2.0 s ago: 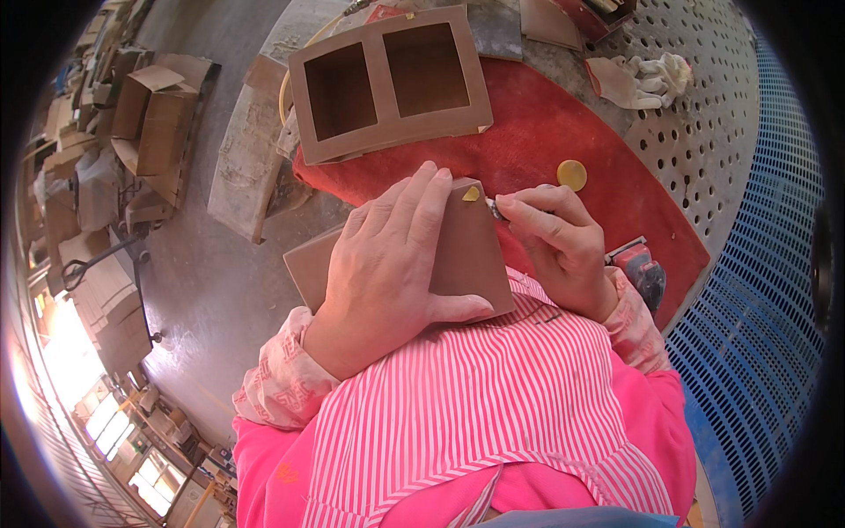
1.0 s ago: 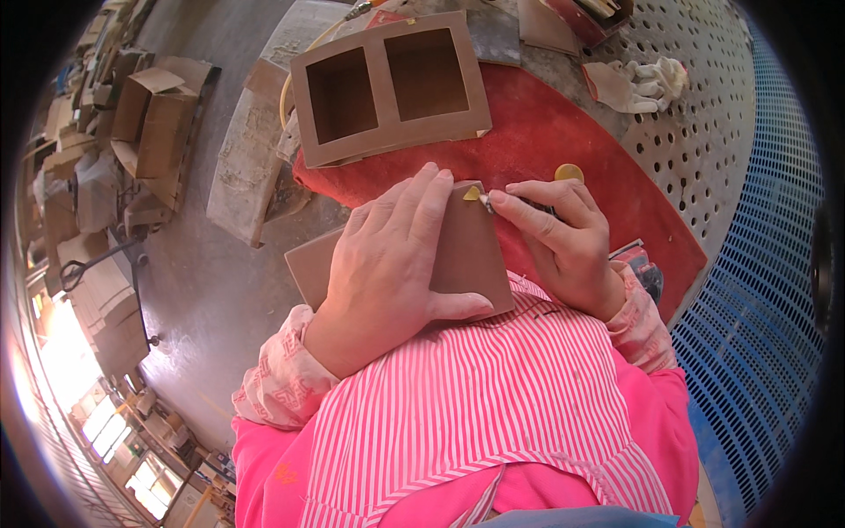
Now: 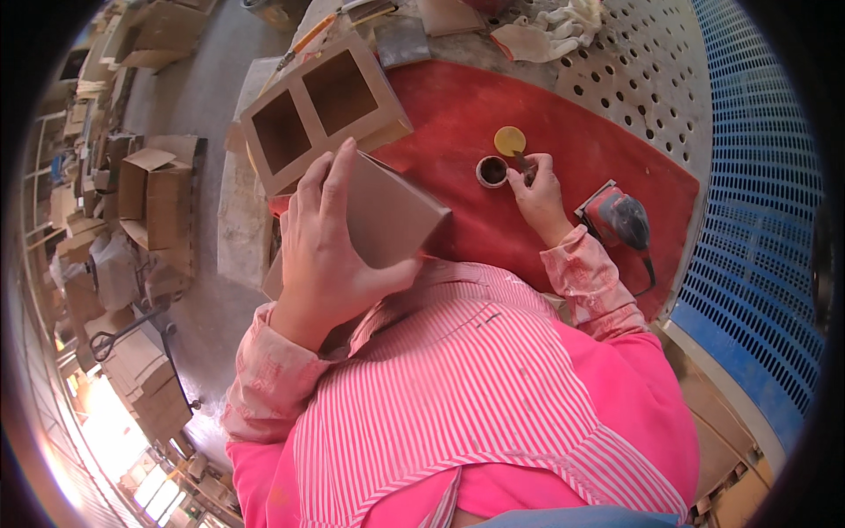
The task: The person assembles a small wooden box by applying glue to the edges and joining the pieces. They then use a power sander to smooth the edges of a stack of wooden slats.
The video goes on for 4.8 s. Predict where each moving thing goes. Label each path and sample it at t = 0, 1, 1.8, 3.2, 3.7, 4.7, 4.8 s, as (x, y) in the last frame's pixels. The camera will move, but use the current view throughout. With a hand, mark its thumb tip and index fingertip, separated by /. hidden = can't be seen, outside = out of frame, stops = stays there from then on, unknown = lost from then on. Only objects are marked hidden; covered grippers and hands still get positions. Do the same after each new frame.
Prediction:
brown wooden box with two windows: (370, 231) (387, 243) (423, 244) (411, 247) stops
small metal scraper blade: (523, 165) (488, 189) (390, 153) (382, 169) (372, 168) (361, 169) (363, 168)
left hand: (398, 259)/(349, 145) (344, 247)/(355, 225) (403, 209)/(376, 155) (399, 212)/(382, 161) stops
right hand: (507, 171)/(527, 160) (445, 221)/(446, 164) (408, 164)/(396, 146) (409, 190)/(375, 161) (404, 190)/(366, 159) (394, 181)/(361, 160) (396, 182)/(361, 160)

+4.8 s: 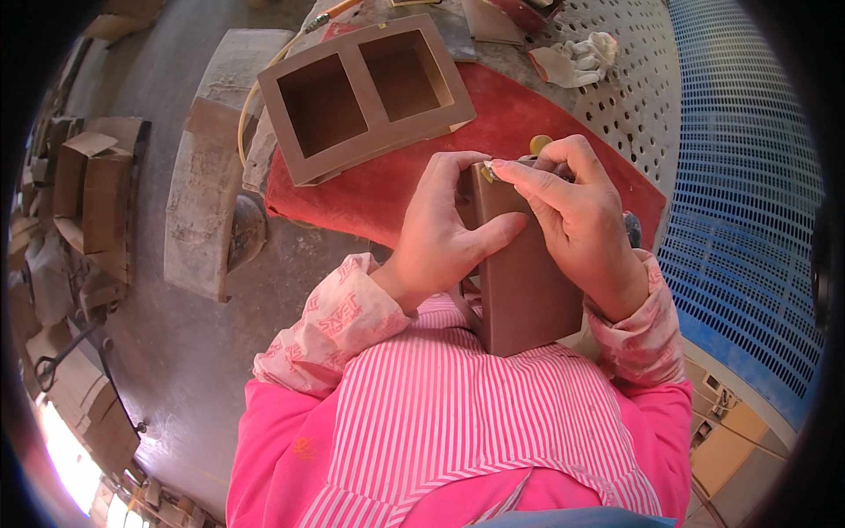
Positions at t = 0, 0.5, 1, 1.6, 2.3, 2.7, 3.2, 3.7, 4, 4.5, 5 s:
small metal scraper blade: (494, 170) (501, 171) (504, 163) (493, 170) (502, 162) (502, 172) (513, 166) (501, 159) (497, 163) (501, 162) (498, 172)
right hand: (527, 191)/(505, 163) (533, 201)/(507, 165) (536, 196)/(511, 159) (530, 205)/(505, 166) (534, 189)/(513, 162) (534, 208)/(511, 169) (546, 192)/(524, 163) (534, 160)/(517, 155) (534, 162)/(517, 154) (539, 167)/(517, 158) (536, 198)/(511, 165)

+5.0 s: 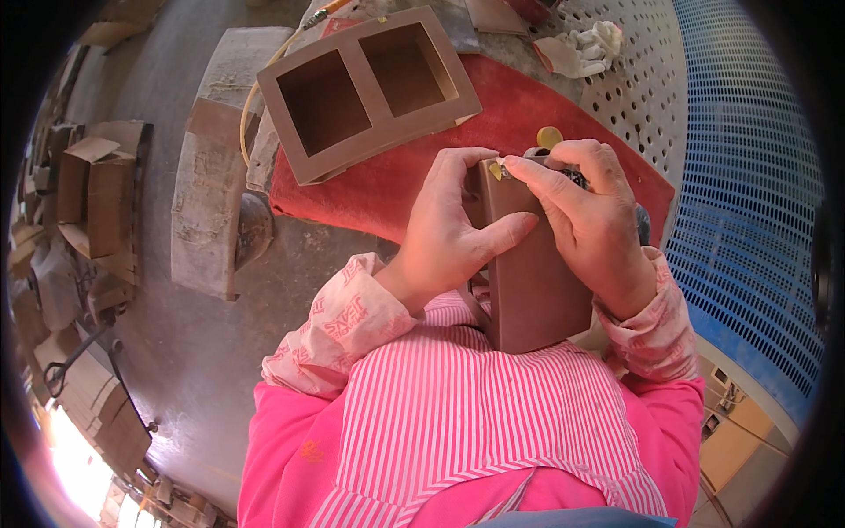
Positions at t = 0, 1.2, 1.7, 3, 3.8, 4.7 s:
brown wooden box with two windows: (532, 256) (532, 250) (517, 233) (665, 191) (664, 104) (697, 168)
small metal scraper blade: (506, 168) (626, 199) (581, 268) (647, 228) (701, 186) (731, 240)
left hand: (528, 226)/(493, 162) (514, 211)/(467, 145) (503, 331)/(494, 283) (715, 227)/(702, 237) (489, 71)/(476, 68) outside
right hand: (544, 195)/(519, 161) (608, 186)/(605, 205) (573, 262)/(570, 250) (638, 212)/(653, 188) (691, 162)/(686, 159) (719, 217)/(718, 221)

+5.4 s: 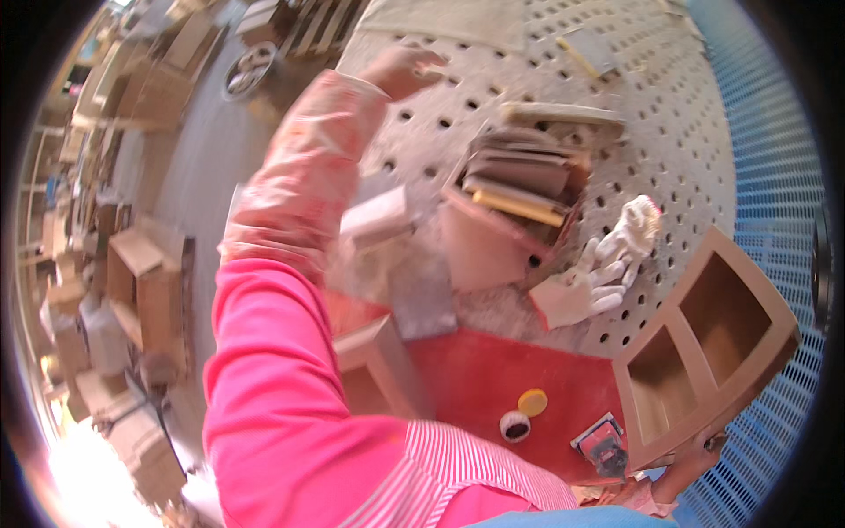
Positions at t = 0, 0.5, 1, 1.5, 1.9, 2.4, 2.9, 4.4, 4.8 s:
brown wooden box with two windows: (702, 354) (695, 342) (686, 377) (687, 371) (699, 371) (693, 389) (700, 375) (692, 363) (711, 366)
small metal scraper blade: (716, 441) (711, 434) (704, 459) (707, 457) (704, 469) (693, 489) (707, 471) (715, 463) (725, 470)
gray sanding block with yellow edge: (588, 53) (588, 53) (612, 65) (584, 119) (494, 261) (518, 203) stops
orange air blow gun: (308, 260) (308, 260) (308, 260) (308, 260) (308, 260) (308, 260) (308, 260) (309, 134) (329, 142)
left hand: (439, 86)/(441, 69) (388, 129)/(393, 110) (583, 81)/(582, 71) (563, 4)/outside (391, 171)/(408, 167) (476, 169)/(473, 175) (347, 212)/(341, 194) (337, 132)/(341, 127) (364, 144)/(366, 133)
right hand: (713, 421)/(710, 421) (704, 413)/(705, 412) (698, 440)/(699, 436) (699, 436)/(700, 432) (703, 455)/(704, 447) (688, 471)/(693, 464) (704, 454)/(706, 447) (704, 445)/(708, 436) (714, 450)/(719, 442)

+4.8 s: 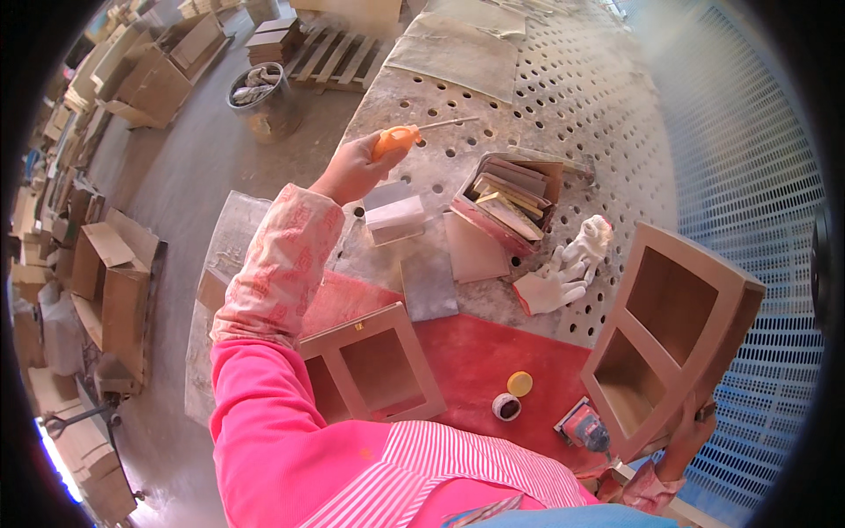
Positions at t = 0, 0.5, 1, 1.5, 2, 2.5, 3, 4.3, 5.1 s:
brown wooden box with two windows: (668, 338) (670, 208) (453, 44) (427, 70) stops
brown wooden box with two windows: (367, 370) (367, 370) (367, 370) (367, 370) (367, 370) (360, 370) (429, 359) (615, 203) (516, 72)
small metal scraper blade: (706, 411) (749, 272) (535, 30) (510, 164) (435, 400) (481, 390) (542, 372) (673, 246) (659, 385)
orange air blow gun: (396, 140) (347, 186) (360, 207) (353, 201) (248, 208) (218, 270) hidden hidden (361, 304)
left hand: (401, 154)/(397, 148) (346, 200)/(344, 177) (357, 224)/(350, 198) (350, 215)/(345, 194) (258, 201)/(251, 181) (228, 279)/(220, 266) (333, 288)/(322, 268) (556, 257)/(521, 147) (535, 70)/(496, 13)
right hand: (690, 396)/(692, 392) (723, 260)/(722, 257) (512, 45)/(517, 50) (472, 58)/(480, 56) (412, 404)/(402, 384) (362, 407)/(373, 387) (510, 386)/(513, 371) (657, 257)/(667, 229) (639, 379)/(648, 367)

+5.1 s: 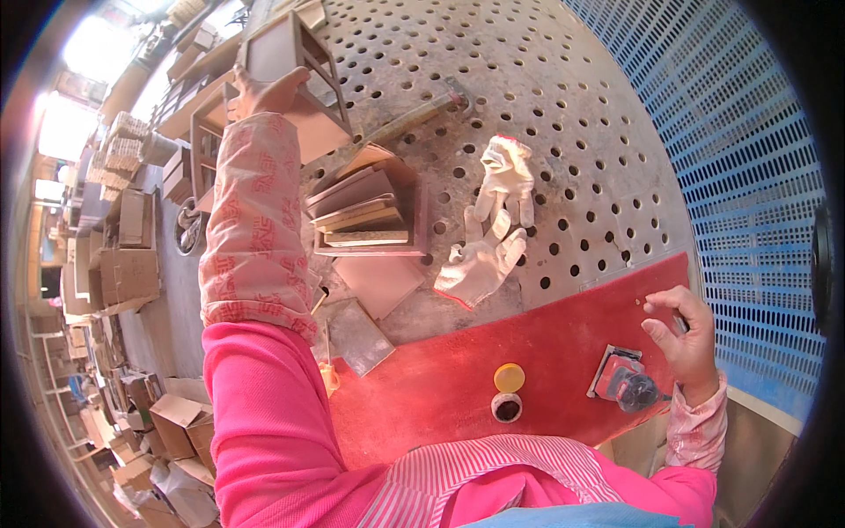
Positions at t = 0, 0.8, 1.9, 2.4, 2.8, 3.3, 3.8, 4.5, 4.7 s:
brown wooden box with two windows: (293, 86) (279, 136) stops
small metal scraper blade: (679, 321) (702, 381) (512, 310) (520, 347) (525, 370) (519, 375) (489, 357) (353, 264) (387, 260)
small white jar of dark paste: (507, 408) (507, 408) (507, 408) (507, 408) (507, 408) (507, 397) (475, 375) (352, 270) (350, 271)
round yellow lid: (508, 378) (508, 378) (511, 344) (538, 366) (516, 383) (513, 381) (480, 363) (347, 263) (347, 266)
left hand: (302, 69)/(235, 62) (339, 345)/(315, 319) (505, 455)/(498, 434) (498, 464)/(496, 444) (491, 470)/(492, 450) (455, 453)/(440, 432) (432, 443)/(403, 422) stops
right hand: (646, 324)/(653, 303) (680, 371)/(672, 364) (504, 342)/(513, 313) (533, 356)/(540, 328) (514, 382)/(523, 349) (513, 380)/(514, 350) (480, 362)/(470, 334) (352, 268)/(343, 246) (380, 269)/(387, 263)

